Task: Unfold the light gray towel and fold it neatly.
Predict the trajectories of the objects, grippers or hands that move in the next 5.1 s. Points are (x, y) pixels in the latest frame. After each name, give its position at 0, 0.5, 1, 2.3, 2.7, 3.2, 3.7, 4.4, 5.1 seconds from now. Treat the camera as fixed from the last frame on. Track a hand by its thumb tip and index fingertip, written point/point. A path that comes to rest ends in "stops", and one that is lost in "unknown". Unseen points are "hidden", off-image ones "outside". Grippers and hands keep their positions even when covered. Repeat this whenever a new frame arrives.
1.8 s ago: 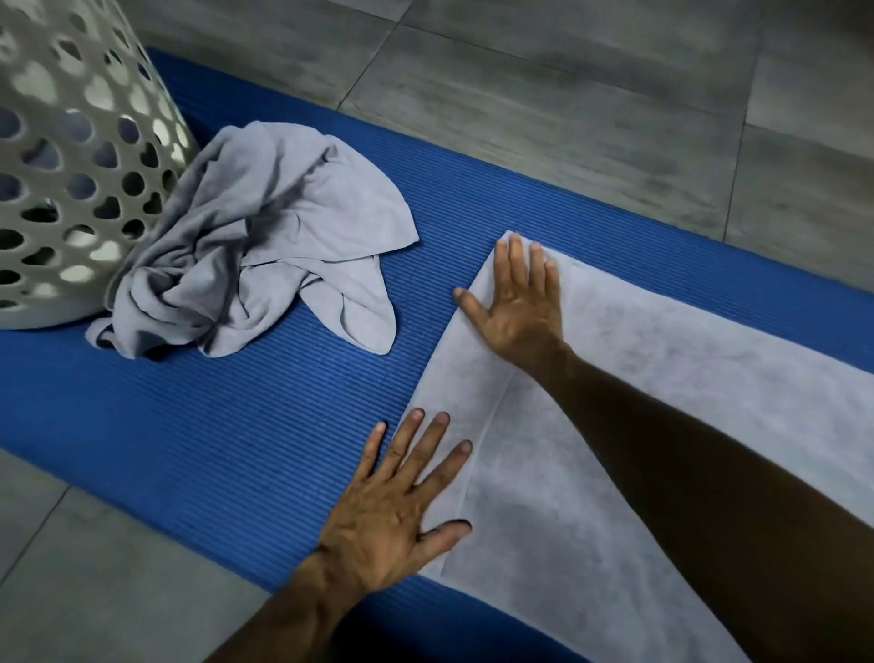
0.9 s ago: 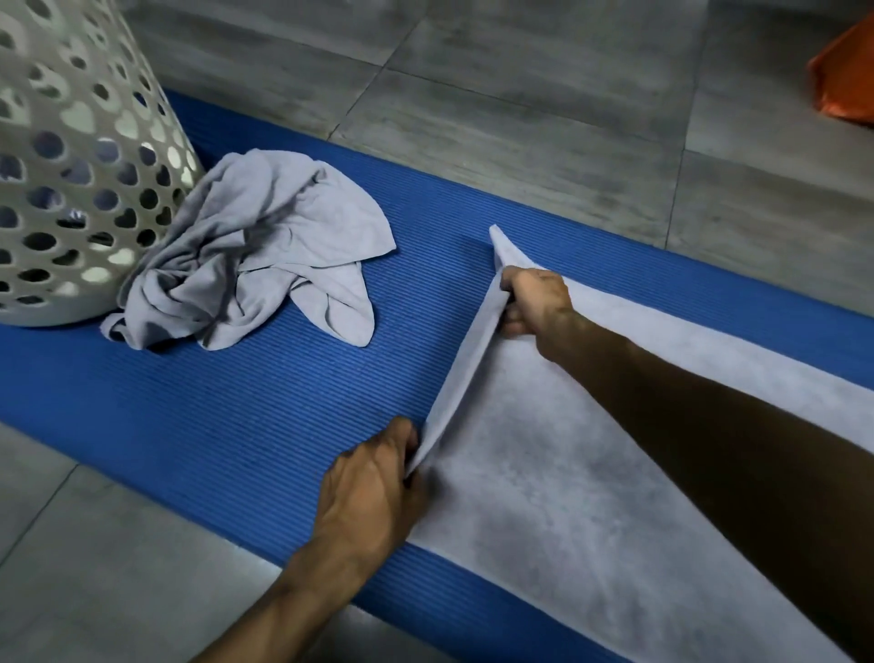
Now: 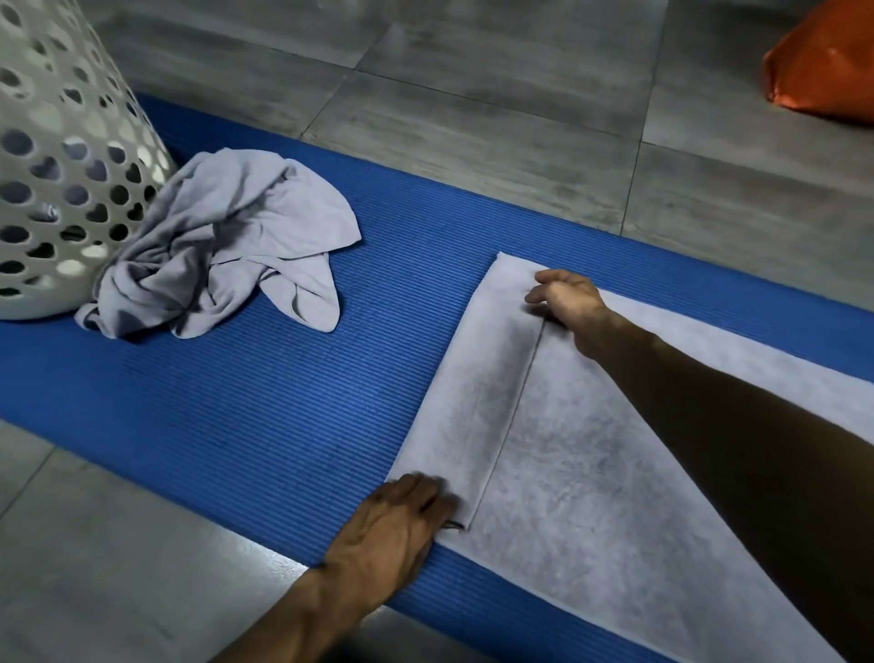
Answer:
light gray towel with logo: (628, 451) (624, 447) (617, 451) (585, 428) (618, 445) (613, 443) (642, 426) (641, 420) (703, 509)
left hand: (429, 569)/(462, 525) (445, 528)/(468, 479) (473, 526)/(472, 462) (378, 466)/(379, 457) (431, 564)/(467, 494) (446, 542)/(462, 521) (464, 482)/(469, 431) (449, 469)/(438, 418) (496, 516)/(504, 469)
right hand: (528, 296)/(533, 276) (525, 292)/(521, 274) (510, 292)/(525, 255) (510, 223)/(519, 210) (552, 268)/(553, 261) (543, 272)/(515, 261) (480, 330)/(478, 306) (455, 312)/(486, 300) (532, 325)/(542, 339)

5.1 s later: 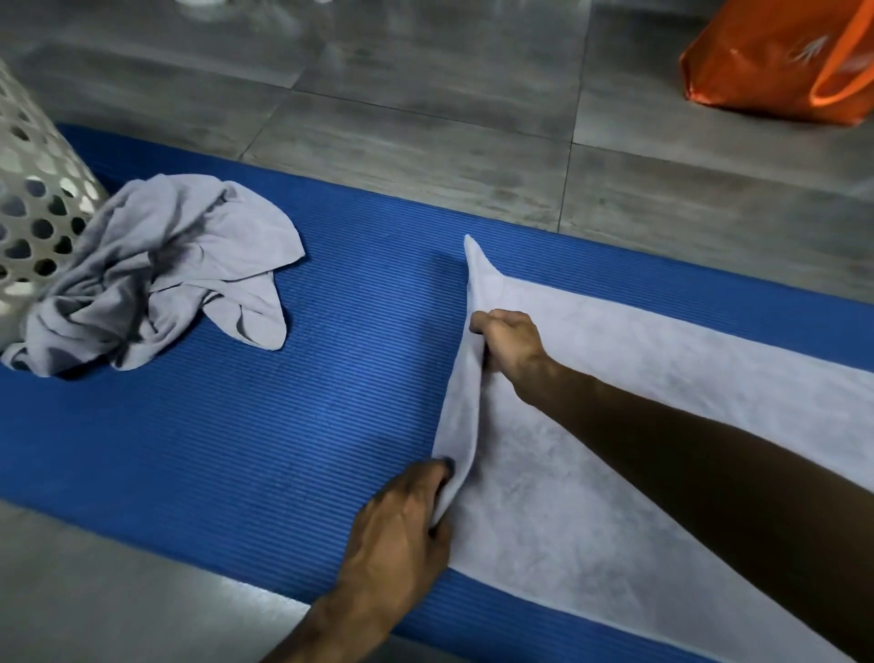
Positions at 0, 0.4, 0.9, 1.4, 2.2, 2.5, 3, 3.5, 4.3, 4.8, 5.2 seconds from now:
light gray towel with logo: (642, 485) (673, 516) (680, 516) (662, 471) (691, 458) (685, 455) (684, 434) (637, 469) (696, 461) (703, 463) (714, 450)
left hand: (447, 514)/(452, 467) (487, 603)/(525, 543) (471, 601)/(497, 558) (477, 598)/(509, 578) (487, 548)/(511, 500) (493, 540)/(511, 496) (496, 536)/(510, 493) (503, 535)/(515, 476) stops
right hand: (473, 325)/(483, 337) (542, 350)/(538, 357) (549, 358)/(558, 349) (553, 332)/(562, 297) (535, 366)/(535, 335) (522, 369)/(534, 315) (530, 356)/(538, 312) (514, 341)/(517, 307) (577, 353)/(587, 336) (576, 348)/(578, 339) (573, 344)/(582, 307)

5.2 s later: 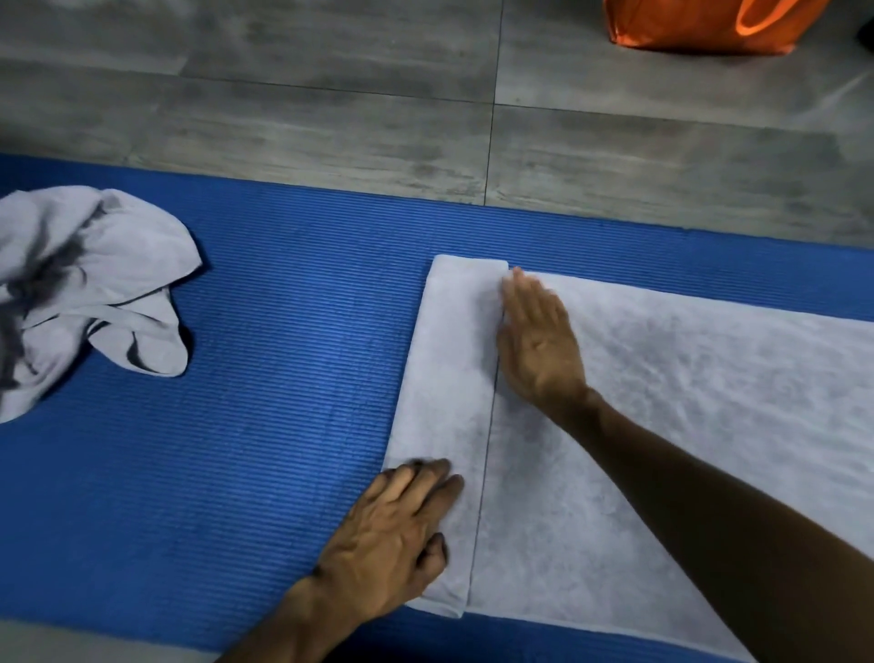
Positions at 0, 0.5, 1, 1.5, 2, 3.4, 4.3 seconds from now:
light gray towel with logo: (649, 424) (596, 460) (629, 450) (700, 473) (784, 503) (726, 464) (730, 468)
left hand: (439, 540)/(453, 481) (444, 576)/(462, 518) (411, 498)/(380, 485) (465, 559)/(449, 537) outside/(559, 580) (534, 539)/(552, 487) (524, 499)/(513, 452)
right hand: (499, 326)/(507, 284) (466, 322)/(477, 286) (383, 423)/(413, 430) (450, 430)/(473, 448) (578, 478)/(593, 450) (531, 383)/(525, 346) (493, 381)/(518, 384)

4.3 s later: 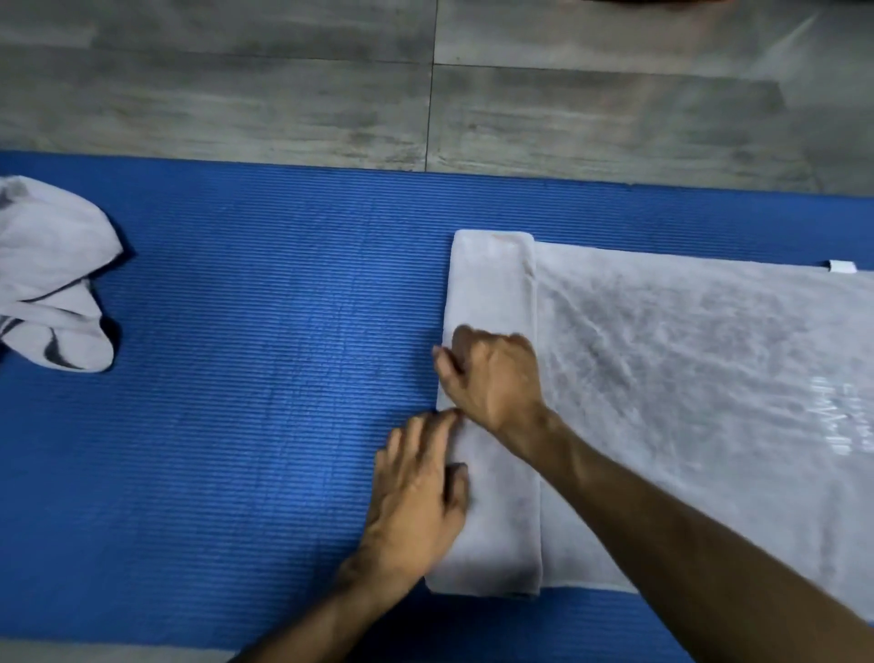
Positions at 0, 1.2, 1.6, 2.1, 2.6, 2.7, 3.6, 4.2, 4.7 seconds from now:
light gray towel with logo: (662, 417) (604, 445) (665, 462) (672, 465) (664, 449) (657, 444) (647, 426) (638, 421) (651, 442)
left hand: (466, 466)/(456, 421) (378, 536)/(366, 496) (456, 571)/(461, 506) (484, 607)/(514, 550) (476, 553)/(492, 485) (478, 552)/(499, 480) (457, 499)/(496, 443) (454, 503)/(485, 436) (422, 436)/(439, 391)
right hand: (431, 350)/(459, 351) (376, 374)/(390, 396) (476, 384)/(488, 405) (518, 406)/(524, 392) (509, 306)/(509, 290) (505, 301)/(507, 282) (446, 327)/(453, 286) (455, 273)/(467, 243) (437, 597)/(425, 522)

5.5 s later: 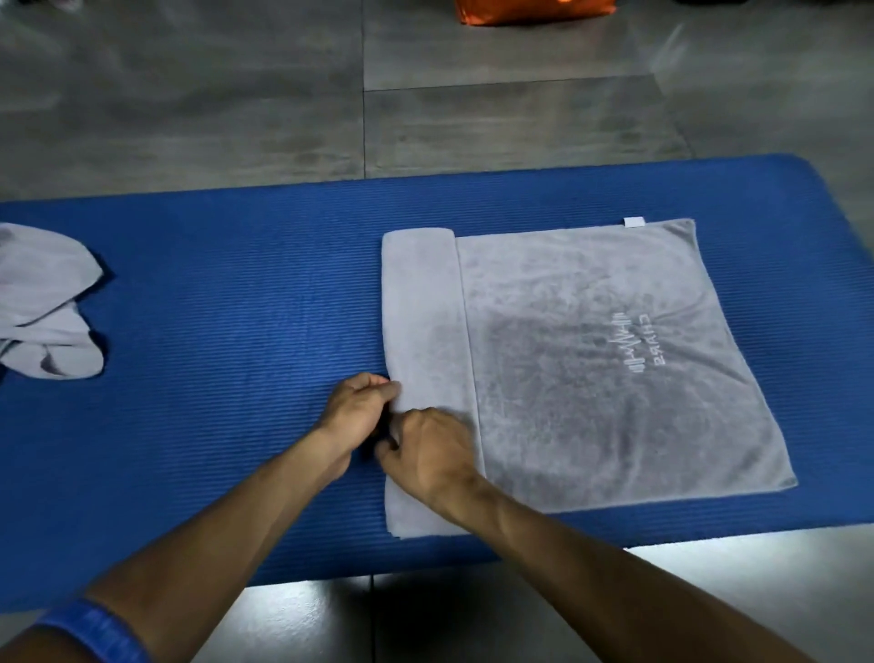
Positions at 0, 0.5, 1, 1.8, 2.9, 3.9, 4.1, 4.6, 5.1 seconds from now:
light gray towel with logo: (567, 369) (603, 365) (624, 363) (608, 361) (618, 363) (612, 359) (594, 364) (623, 362) (624, 369)
left hand: (400, 383)/(400, 392) (462, 377)/(471, 379) (508, 409)/(517, 395) (579, 538)/(576, 480) (535, 452)/(525, 405) (517, 420)/(506, 429) (493, 413)/(478, 424) (593, 447)/(581, 411) (582, 470)/(546, 449)
right hand: (384, 434)/(400, 449) (484, 415)/(491, 434) (560, 430)/(570, 440) (520, 304)/(514, 294) (494, 325)/(491, 299) (485, 347)/(500, 351) (465, 331)/(481, 346) (563, 314)/(572, 329) (621, 366)/(628, 373)

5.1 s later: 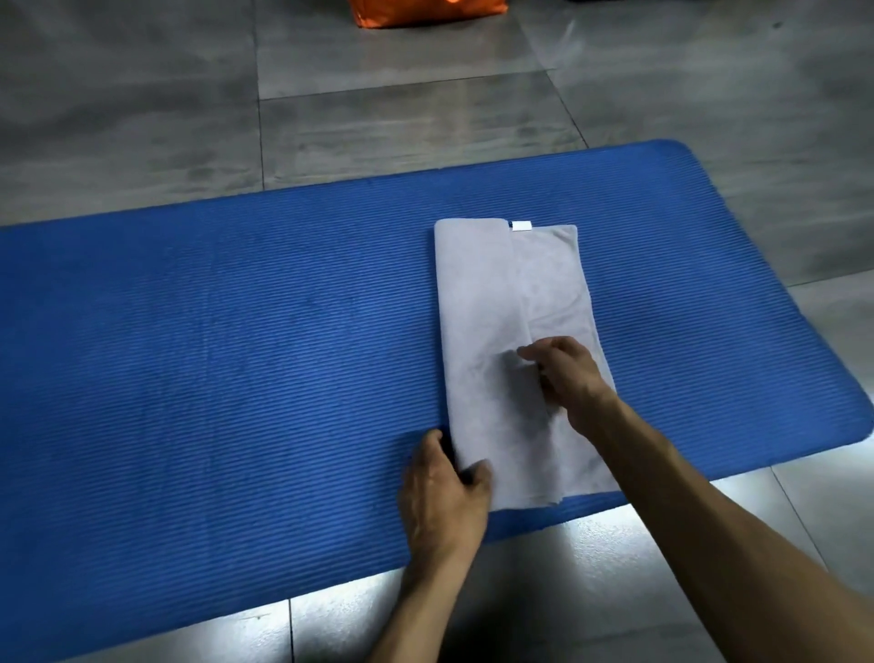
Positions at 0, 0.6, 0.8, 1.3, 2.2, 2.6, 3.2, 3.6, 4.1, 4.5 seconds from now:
light gray towel with logo: (522, 358) (417, 376) (410, 370) (394, 378) (415, 400) (437, 428) (426, 411) (441, 374) (444, 393) (452, 403)
left hand: (488, 462)/(457, 446) (256, 376)/(243, 360) (280, 390)/(283, 368) (302, 397)/(299, 371) (287, 480)/(281, 452) (301, 544)/(321, 498) (307, 472)/(280, 460) (329, 529)/(357, 487) (351, 472)/(337, 441) (372, 501)/(389, 450)
right hand: (520, 355)/(528, 361) (379, 434)/(383, 399) (398, 399)/(385, 387) (472, 300)/(466, 288) (543, 324)/(535, 301) (577, 385)/(569, 367) (498, 344)/(487, 337) (524, 346)/(500, 316) (483, 356)/(488, 323) (413, 552)/(389, 473)

